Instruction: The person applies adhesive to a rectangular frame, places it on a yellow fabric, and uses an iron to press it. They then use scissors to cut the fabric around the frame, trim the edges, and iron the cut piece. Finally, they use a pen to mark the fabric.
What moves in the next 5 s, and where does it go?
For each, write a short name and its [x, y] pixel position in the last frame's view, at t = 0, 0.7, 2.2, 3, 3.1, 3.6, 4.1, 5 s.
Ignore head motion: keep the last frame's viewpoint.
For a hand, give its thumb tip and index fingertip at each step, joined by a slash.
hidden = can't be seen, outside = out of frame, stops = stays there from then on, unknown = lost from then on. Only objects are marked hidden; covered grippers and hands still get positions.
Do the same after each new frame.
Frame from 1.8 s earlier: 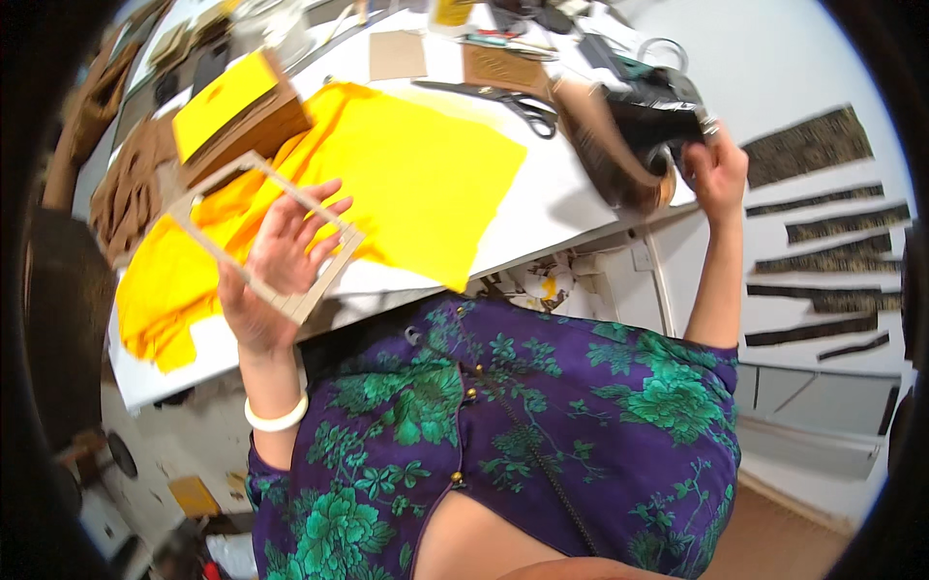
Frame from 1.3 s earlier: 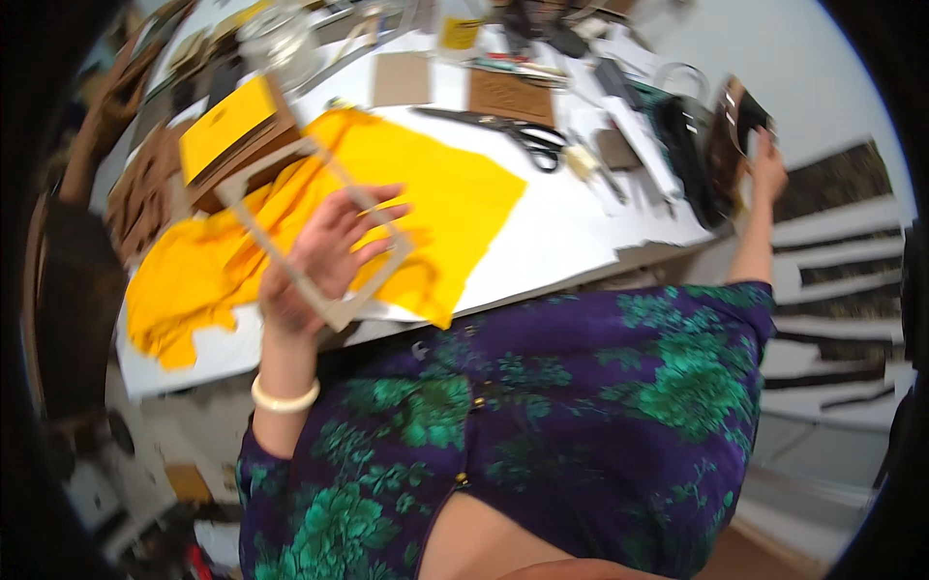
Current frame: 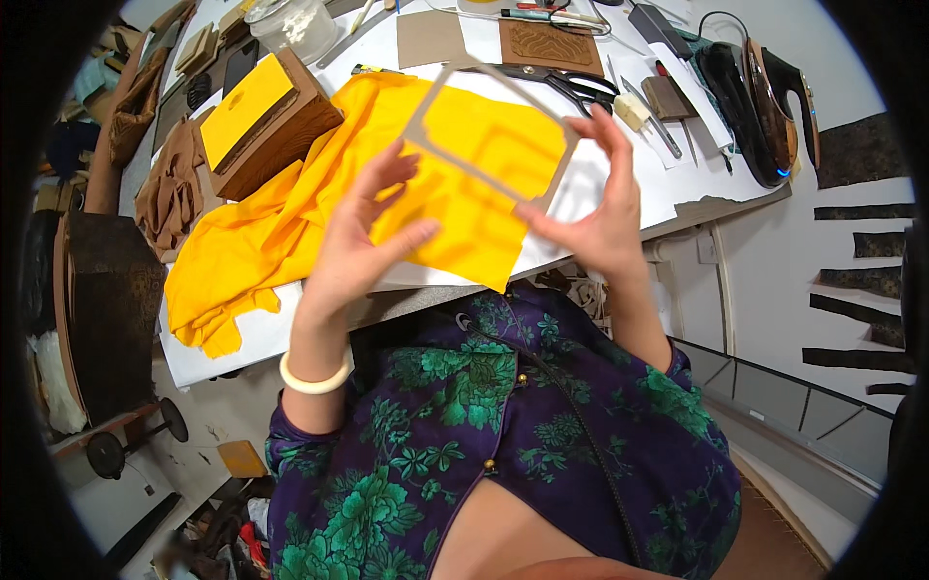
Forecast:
rectangular cardboard frame: [491, 133] [510, 139] [517, 146] [510, 148] stops
large black scissors: [559, 81] [559, 81] [559, 81] [559, 81] [559, 81] [559, 81] [559, 81] [591, 115]
left hand: [432, 227]/[410, 145] [438, 143]/[429, 133] [451, 159]/[454, 132] [457, 154]/[488, 108] [457, 156]/[491, 112] [456, 161]/[492, 111] [457, 161]/[482, 102] [540, 291]/[537, 251]
right hand: [526, 211]/[593, 112] [530, 195]/[571, 110] [529, 203]/[569, 117] [529, 206]/[556, 137] [530, 207]/[558, 138] [496, 184]/[518, 115] [545, 173]/[566, 122] [623, 171]/[628, 144]

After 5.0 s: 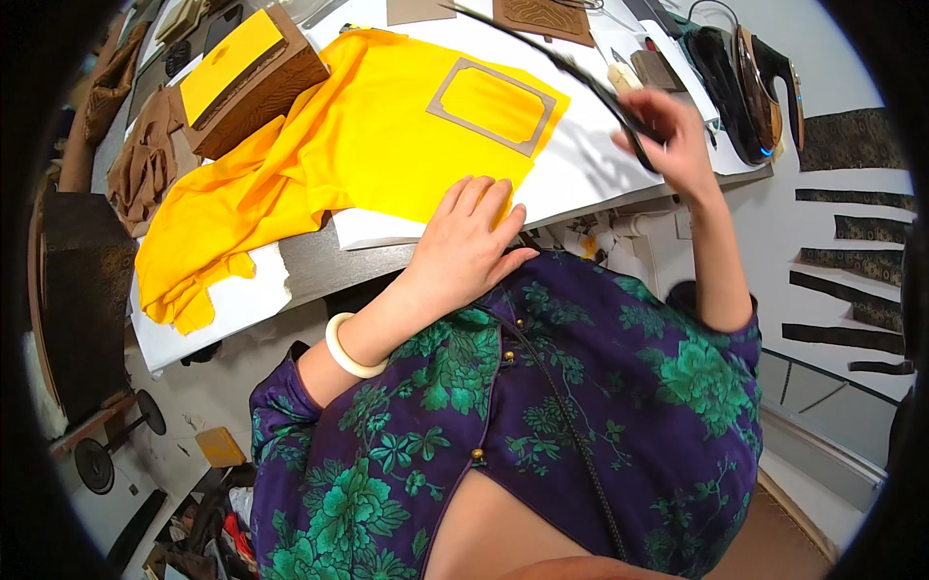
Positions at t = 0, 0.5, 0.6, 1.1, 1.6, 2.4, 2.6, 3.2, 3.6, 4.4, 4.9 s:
large black scissors: [581, 77] [622, 224] [620, 220] [601, 210] [597, 210] [575, 195] [566, 191] [555, 183] [541, 172] [520, 158] [542, 156]
left hand: [525, 252]/[522, 210] [524, 248]/[514, 188] [524, 248]/[514, 188] [537, 246]/[523, 186] [533, 249]/[520, 186] [533, 250]/[522, 189] [533, 251]/[523, 189] [535, 255]/[526, 193] [536, 256]/[528, 194] [538, 261]/[528, 199] [435, 204]/[434, 178]
right hand: [611, 133]/[615, 109] [670, 264]/[660, 256] [667, 261]/[658, 253] [645, 246]/[636, 241] [638, 247]/[632, 240] [616, 233]/[613, 227] [610, 228]/[605, 223] [600, 217]/[592, 215] [584, 204]/[583, 205] [560, 190]/[560, 191] [593, 196]/[591, 183]

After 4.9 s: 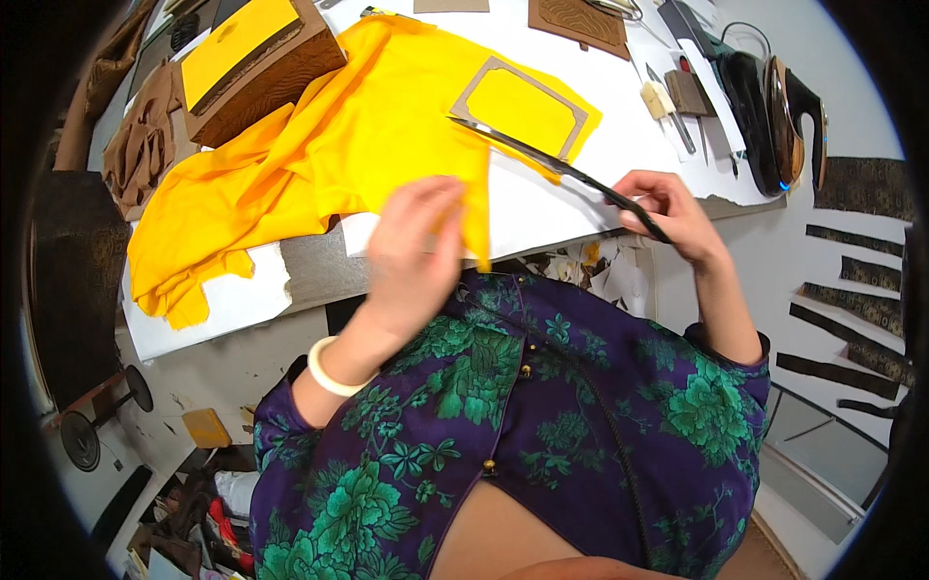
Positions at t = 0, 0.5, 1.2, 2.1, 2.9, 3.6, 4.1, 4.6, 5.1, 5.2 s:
large yellow fabric: [341, 157] [326, 163] [324, 206] [326, 213] [320, 215] [317, 217] stops
large black scissors: [569, 171] [598, 24] [545, 14] [493, 8] [504, 20] [480, 33] [442, 36] [408, 39] [405, 46] [400, 47]
left hand: [454, 214]/[456, 186] [361, 155]/[354, 121] [460, 94]/[458, 87] [474, 96]/[458, 104] [474, 94]/[456, 102] [471, 90]/[452, 100] [471, 88]/[451, 97] [474, 87]/[455, 96] [473, 87]/[453, 94] [465, 84]/[448, 92]
right hand: [618, 220]/[615, 204] [661, 75]/[669, 53] [657, 60]/[644, 40] [622, 32]/[604, 22] [640, 50]/[607, 21] [608, 56]/[594, 29] [600, 71]/[580, 37] [592, 79]/[574, 46] stops

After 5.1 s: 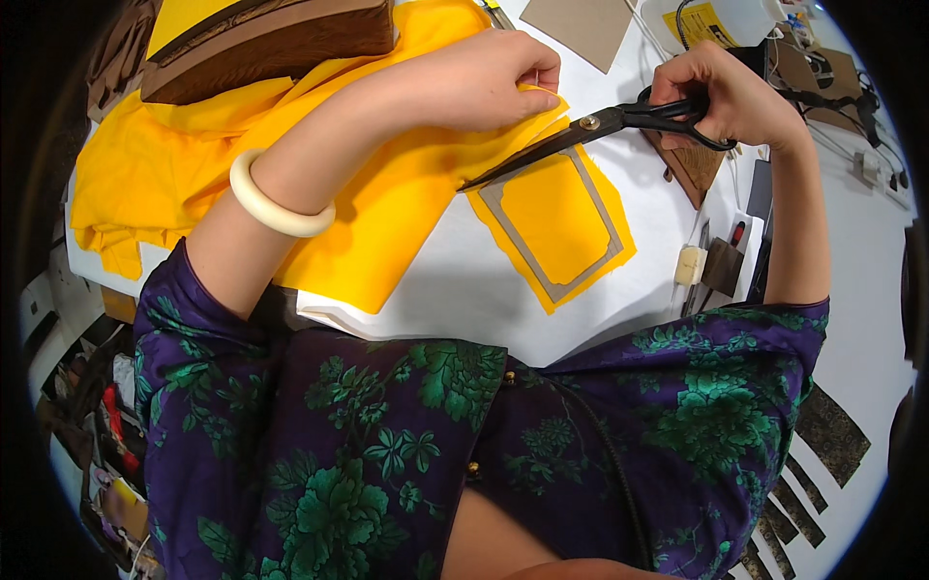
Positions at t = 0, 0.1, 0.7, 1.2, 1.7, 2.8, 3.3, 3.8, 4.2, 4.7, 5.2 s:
black and copper clothes iron: hidden hidden [800, 295] [800, 295] [800, 295] [800, 295] [794, 243] [793, 253] [815, 235] [584, 241] [562, 245]
rectangular cardboard frame: [550, 222] [550, 222] [550, 222] [550, 222] [585, 134] hidden hidden hidden hidden hidden hidden
large yellow fabric: [312, 171] [310, 172] [164, 145] [149, 164] stops
small yellow fabric rectangle: [552, 223] [552, 223] [552, 223] [552, 223] [579, 128] [460, 162] stops
large black scissors: [599, 123] [600, 129] [760, 232] [725, 237] [702, 211] [674, 232] [659, 227] stops
right hand: [662, 152]/[674, 121] [667, 158]/[676, 121] [719, 253]/[741, 219] [649, 203]/[662, 198] [626, 189]/[632, 188] [649, 228]/[674, 206] [807, 261]/[823, 281] [805, 264]/[813, 277] [847, 261]/[855, 251] [626, 130]/[641, 64] [609, 129]/[622, 70]

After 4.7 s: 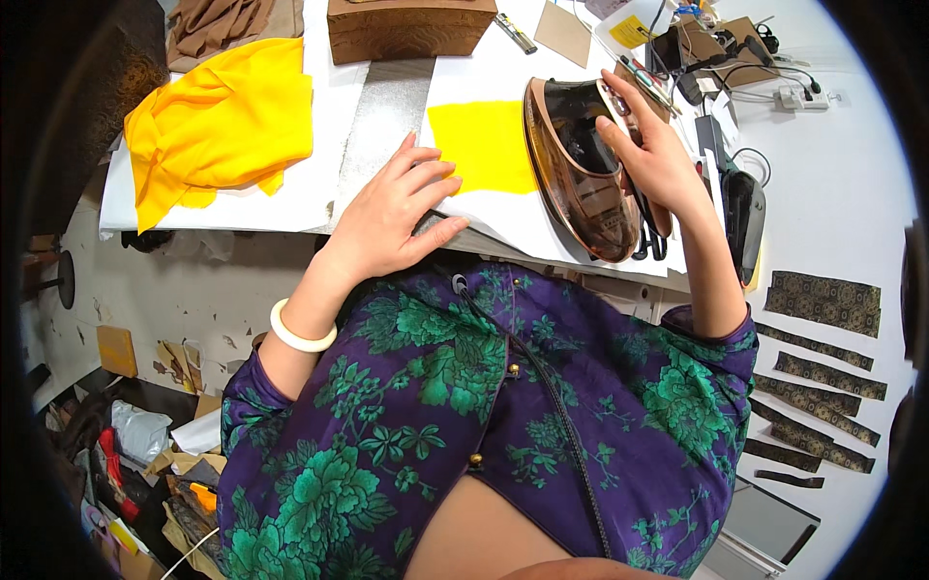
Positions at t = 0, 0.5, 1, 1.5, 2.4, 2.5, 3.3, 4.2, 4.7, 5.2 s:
black and copper clothes iron: [588, 167] [574, 163] [530, 134] [494, 103] [471, 175] [470, 177] [522, 127] [514, 167] [513, 165] [502, 118]
left hand: [460, 225]/[455, 186] [460, 232]/[455, 189] [456, 230]/[458, 189] [451, 233]/[445, 198] [427, 207]/[428, 192] stops
right hand: [603, 122]/[606, 80] [591, 120]/[594, 85] [556, 123]/[557, 79] [502, 83]/[525, 47] [486, 106]/[510, 89] [486, 108]/[510, 91] [552, 105]/[567, 75] [547, 172]/[572, 128] [553, 178]/[576, 131] [530, 108]/[552, 72]

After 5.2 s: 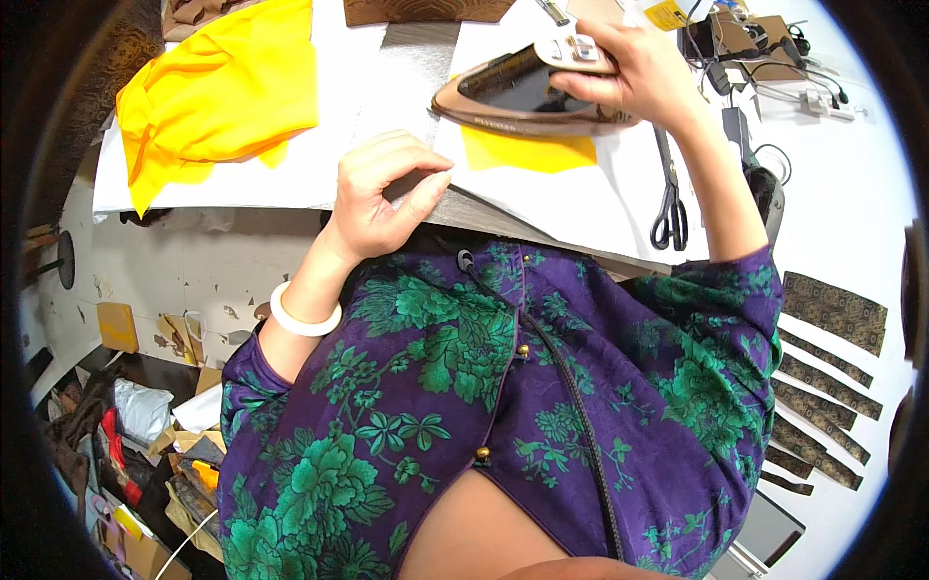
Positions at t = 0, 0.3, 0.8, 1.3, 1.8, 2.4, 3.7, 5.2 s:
black and copper clothes iron: [534, 90] [528, 82] [524, 77] [523, 76] [525, 89] [530, 119] [536, 147] [513, 78]
right hand: [557, 81]/[583, 45] [550, 66]/[575, 35] [544, 67]/[584, 39] [542, 65]/[580, 37] [548, 76]/[574, 42] [555, 108]/[588, 72] [565, 159]/[593, 111] [521, 61]/[562, 32]

